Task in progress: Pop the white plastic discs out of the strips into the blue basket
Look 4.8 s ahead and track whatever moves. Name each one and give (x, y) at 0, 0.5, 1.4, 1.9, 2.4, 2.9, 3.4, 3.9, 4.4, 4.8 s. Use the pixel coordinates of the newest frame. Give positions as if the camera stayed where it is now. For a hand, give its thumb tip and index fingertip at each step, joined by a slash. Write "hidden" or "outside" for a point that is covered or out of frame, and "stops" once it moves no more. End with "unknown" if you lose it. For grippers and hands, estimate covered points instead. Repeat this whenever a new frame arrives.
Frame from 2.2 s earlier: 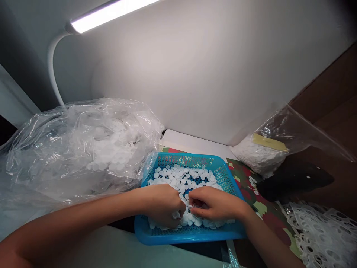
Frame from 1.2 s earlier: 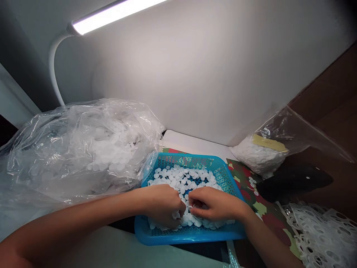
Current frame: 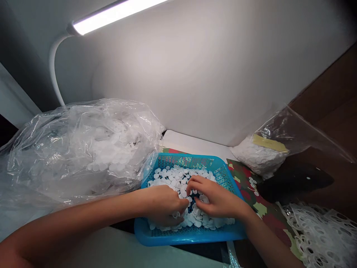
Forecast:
right hand: (199, 201)/(189, 198) (206, 223)/(193, 212) (191, 190)/(191, 192) (204, 216)/(191, 206) (193, 197)/(192, 198) (199, 223)/(193, 209) (197, 222)/(196, 216) (195, 220)/(195, 213) stops

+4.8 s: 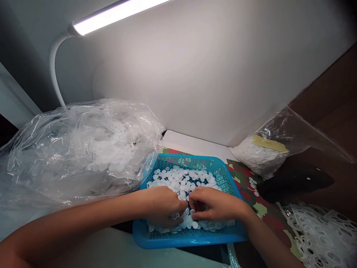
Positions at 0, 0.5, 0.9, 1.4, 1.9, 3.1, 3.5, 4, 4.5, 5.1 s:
blue plastic basket: (190, 200) (190, 200) (190, 200) (190, 200) (190, 200) (190, 200) (190, 200) (192, 210) stops
left hand: (181, 220)/(179, 213) (180, 220)/(179, 212) (181, 220)/(179, 212) (181, 220)/(179, 212) (181, 220)/(179, 212) (177, 222)/(178, 214) (178, 222)/(183, 212) (175, 234)/(177, 226) (178, 234)/(179, 225) (179, 230)/(178, 222)
right hand: (195, 219)/(197, 214) (194, 219)/(197, 214) (194, 219)/(197, 213) (194, 218)/(196, 213) (194, 219)/(195, 212) (195, 219)/(195, 212) (207, 226)/(200, 214) (223, 235)/(208, 226) (218, 216)/(205, 200) (209, 211)/(202, 213)

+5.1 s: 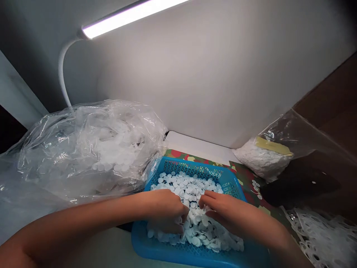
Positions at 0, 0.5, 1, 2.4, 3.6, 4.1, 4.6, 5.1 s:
right hand: (213, 213)/(205, 214) (219, 231)/(209, 232) (232, 238)/(207, 221) (225, 226)/(204, 211) unknown

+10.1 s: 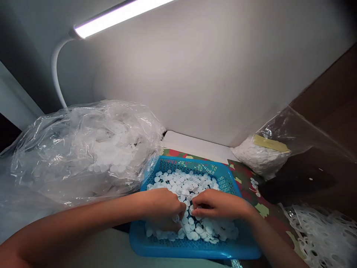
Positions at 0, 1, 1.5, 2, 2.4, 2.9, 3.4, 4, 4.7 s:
right hand: (196, 215)/(203, 217) (193, 207)/(201, 213) (195, 208)/(196, 208) (199, 226)/(198, 212) (193, 204)/(203, 210) (198, 219)/(193, 211) (208, 233)/(196, 222) (204, 229)/(202, 223) (200, 226)/(201, 222)

